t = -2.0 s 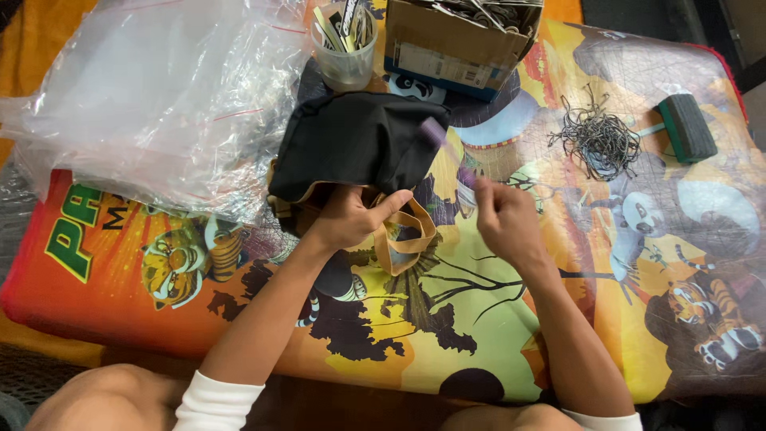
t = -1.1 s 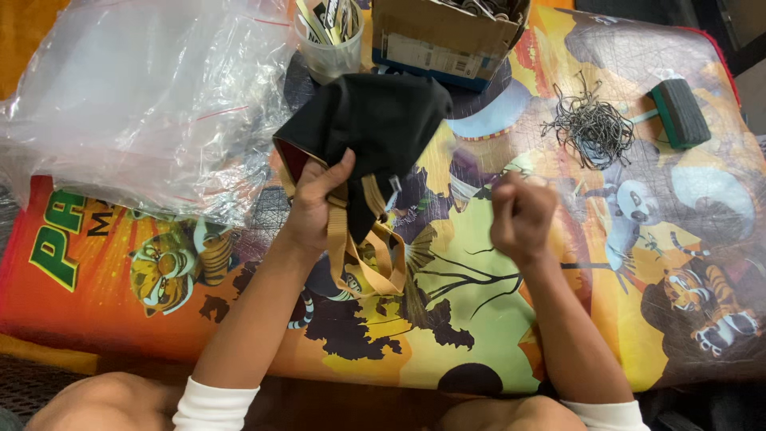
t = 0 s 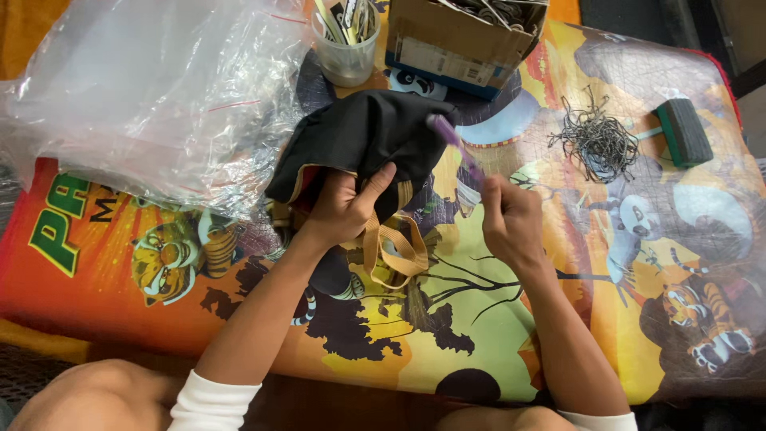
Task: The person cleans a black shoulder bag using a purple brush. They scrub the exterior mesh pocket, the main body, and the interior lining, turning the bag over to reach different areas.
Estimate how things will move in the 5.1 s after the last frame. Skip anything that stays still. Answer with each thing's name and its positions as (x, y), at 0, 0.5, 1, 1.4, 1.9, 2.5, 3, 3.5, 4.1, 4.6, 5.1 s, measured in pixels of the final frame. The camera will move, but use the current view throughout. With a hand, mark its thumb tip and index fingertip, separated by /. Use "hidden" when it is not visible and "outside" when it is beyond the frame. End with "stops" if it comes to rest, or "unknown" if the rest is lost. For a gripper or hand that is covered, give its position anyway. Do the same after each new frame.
black shoulder bag with tan strap: (359, 150) (378, 140) (385, 151) (393, 169) (443, 162) (414, 223) (417, 220) (421, 218) (427, 210) (430, 197) (446, 192)
purple toothbrush: (464, 153) (459, 182) (454, 193) (489, 189) (553, 134) (502, 152) (456, 191) (465, 176) (475, 216) (475, 217) (507, 175)
left hand: (391, 163)/(398, 145) (383, 161)/(385, 129) (374, 166)/(377, 135) (362, 149)/(372, 130) (395, 197)/(394, 150) (390, 209)/(363, 192) (387, 213)/(358, 193) (392, 216)/(381, 187) (394, 207)/(383, 184) (398, 206)/(388, 173) (364, 169)/(367, 115)
right hand: (492, 176)/(492, 217) (485, 190)/(487, 226) (478, 200)/(472, 231) (493, 202)/(484, 204) (497, 177)/(518, 189) (520, 156)/(534, 183) (472, 189)/(490, 210) (481, 179)/(498, 201) (500, 209)/(510, 221) (499, 218)/(532, 244) (487, 219)/(510, 224)

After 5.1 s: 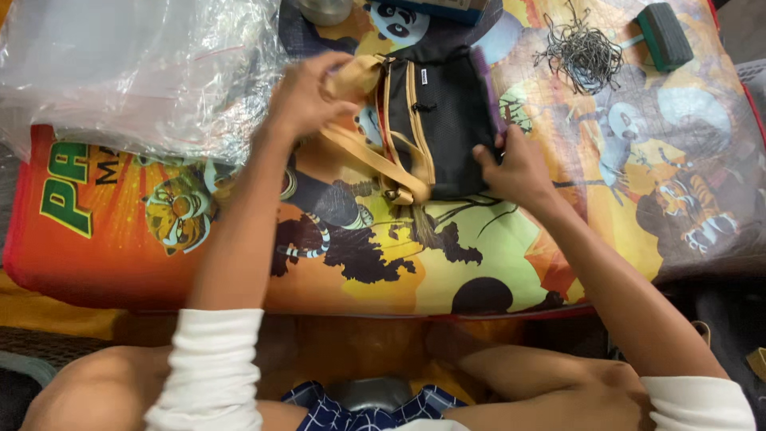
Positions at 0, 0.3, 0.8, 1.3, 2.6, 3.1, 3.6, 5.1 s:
black shoulder bag with tan strap: (437, 126) (446, 146) (445, 157) (440, 153) (401, 132) (406, 134) (409, 144) (471, 164)
purple toothbrush: (492, 102) (525, 112) (537, 120) (553, 113) (488, 145) (451, 190) (464, 194) (631, 103)
left hand: (356, 112)/(352, 58) (365, 98)/(296, 7) (436, 227)/(390, 197) (427, 187)/(417, 178) (422, 162)/(420, 140) (407, 156)/(396, 133) (392, 161)/(388, 133) (445, 152)/(433, 131)
right hand: (478, 149)/(500, 150) (500, 160)/(516, 167) (505, 164)/(511, 172) (511, 147)/(519, 160) (510, 174)/(521, 206) (478, 205)/(496, 227) (499, 201)/(512, 216) (525, 172)/(564, 178)

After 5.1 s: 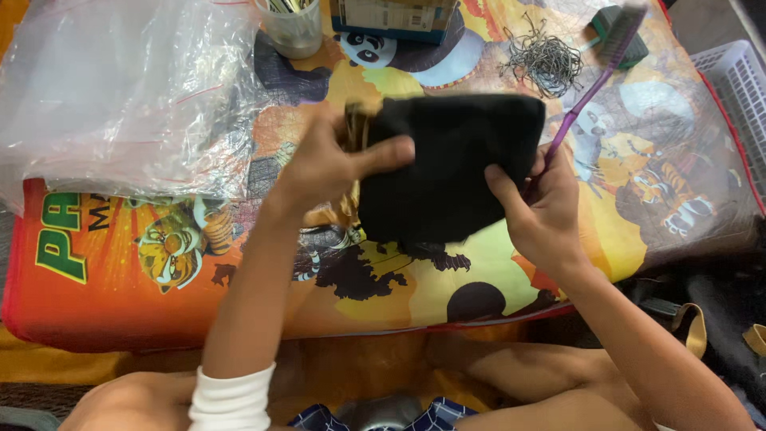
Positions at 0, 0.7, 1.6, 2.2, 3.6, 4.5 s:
black shoulder bag with tan strap: (445, 165) (422, 138) (426, 148) (430, 151) (433, 159) (438, 155)
purple toothbrush: (589, 93) (464, 180) (485, 153) (498, 145) (474, 141) (448, 199)
left hand: (417, 157)/(404, 137) (389, 176)/(393, 146) (403, 219)/(396, 138) (412, 223)/(373, 121) (418, 226)/(376, 130) (416, 225)/(372, 131)
right hand: (499, 168)/(536, 170) (488, 198)/(502, 214) (510, 167)/(517, 175) (512, 160)/(518, 158) (495, 156)/(485, 150) (482, 211)/(478, 205)

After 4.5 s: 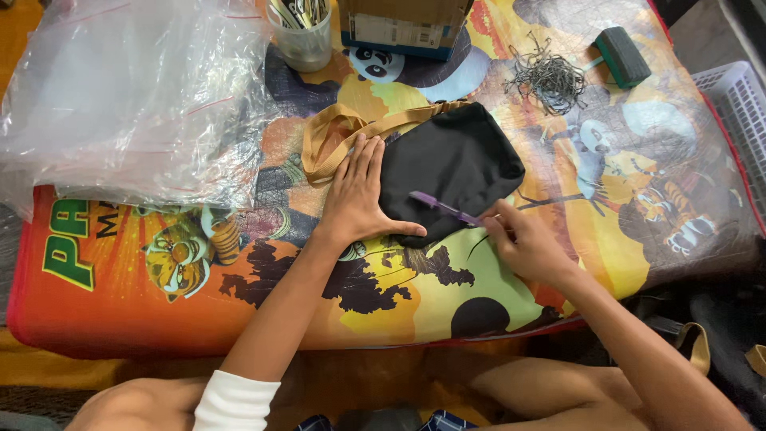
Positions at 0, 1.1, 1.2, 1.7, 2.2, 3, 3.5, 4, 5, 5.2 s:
black shoulder bag with tan strap: (446, 170) (440, 150) (441, 150) (439, 150) (437, 160) (444, 150) (445, 148) (439, 143) (405, 150) (405, 160)
purple toothbrush: (455, 213) (528, 170) (523, 172) (495, 198) (528, 168) (479, 252) (543, 230) (532, 219) (434, 198) (450, 192)
left hand: (424, 239)/(382, 145) (424, 219)/(370, 135) (424, 220)/(370, 136) (423, 213)/(365, 127) (396, 205)/(370, 172) (403, 166)/(403, 160) (404, 176)/(392, 165) (407, 170)/(403, 160) (416, 203)/(420, 183) (418, 203)/(418, 174)
right hand: (489, 226)/(485, 220) (560, 191)/(553, 186) (554, 195)/(546, 190) (535, 207)/(526, 211) (553, 188)/(554, 183) (460, 240)/(486, 250) (484, 207)/(519, 238) (483, 207)/(520, 238) (464, 221)/(462, 241) (478, 210)/(487, 212)

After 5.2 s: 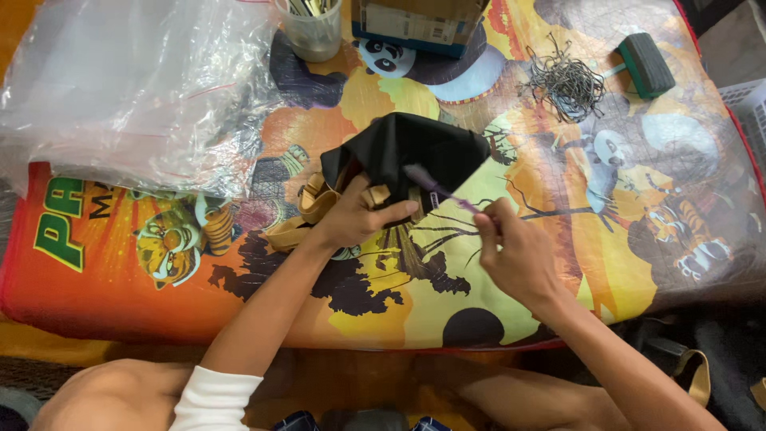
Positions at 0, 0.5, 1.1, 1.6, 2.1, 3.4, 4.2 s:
black shoulder bag with tan strap: (403, 158) (398, 149) (387, 145) (399, 155) (394, 158) (394, 173) (454, 167)
purple toothbrush: (449, 195) (470, 175) (482, 178) (485, 178) (483, 178) (581, 122) (574, 156)
left hand: (414, 205)/(416, 174) (407, 212)/(414, 190) (410, 205)/(409, 178) (404, 201)/(413, 172) (406, 202)/(409, 167) (383, 218)/(396, 185) (359, 134)/(399, 148)
right hand: (477, 216)/(486, 219) (493, 206)/(497, 216) (505, 212)/(506, 226) (515, 201)/(513, 214) (515, 203)/(515, 214) (591, 174)/(573, 188) (517, 201)/(538, 217)

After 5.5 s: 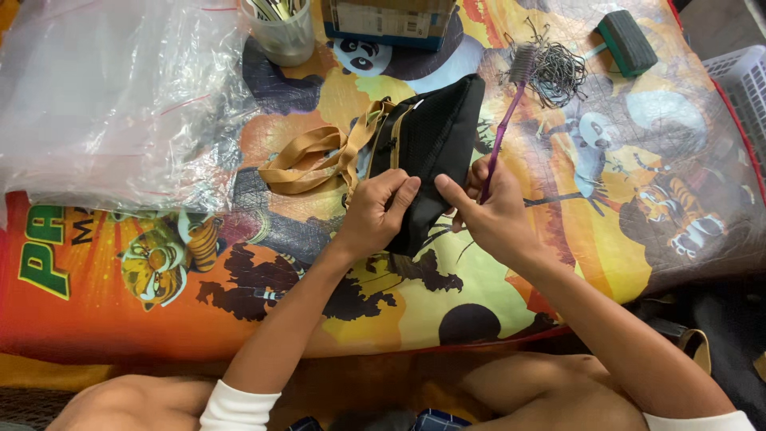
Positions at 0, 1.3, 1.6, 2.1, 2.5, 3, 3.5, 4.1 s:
black shoulder bag with tan strap: (425, 158) (412, 138) (410, 163) (416, 168) (389, 147) (351, 148) (358, 152) (350, 151)
purple toothbrush: (503, 126) (508, 115) (505, 116) (510, 116) (524, 122) (466, 160) (413, 192) (461, 155)
left hand: (415, 177)/(408, 205) (375, 178)/(347, 150) (414, 233)/(404, 195) (413, 233)/(385, 252) (376, 205)/(384, 177) (395, 203)/(381, 159) (390, 194)/(378, 150) (381, 213)/(378, 183)
right hand: (445, 180)/(476, 179) (467, 152)/(474, 161) (474, 145)/(479, 154) (477, 148)/(485, 155) (526, 156)/(502, 178) (493, 182)/(495, 203) (442, 202)/(461, 222) (486, 175)/(485, 204)

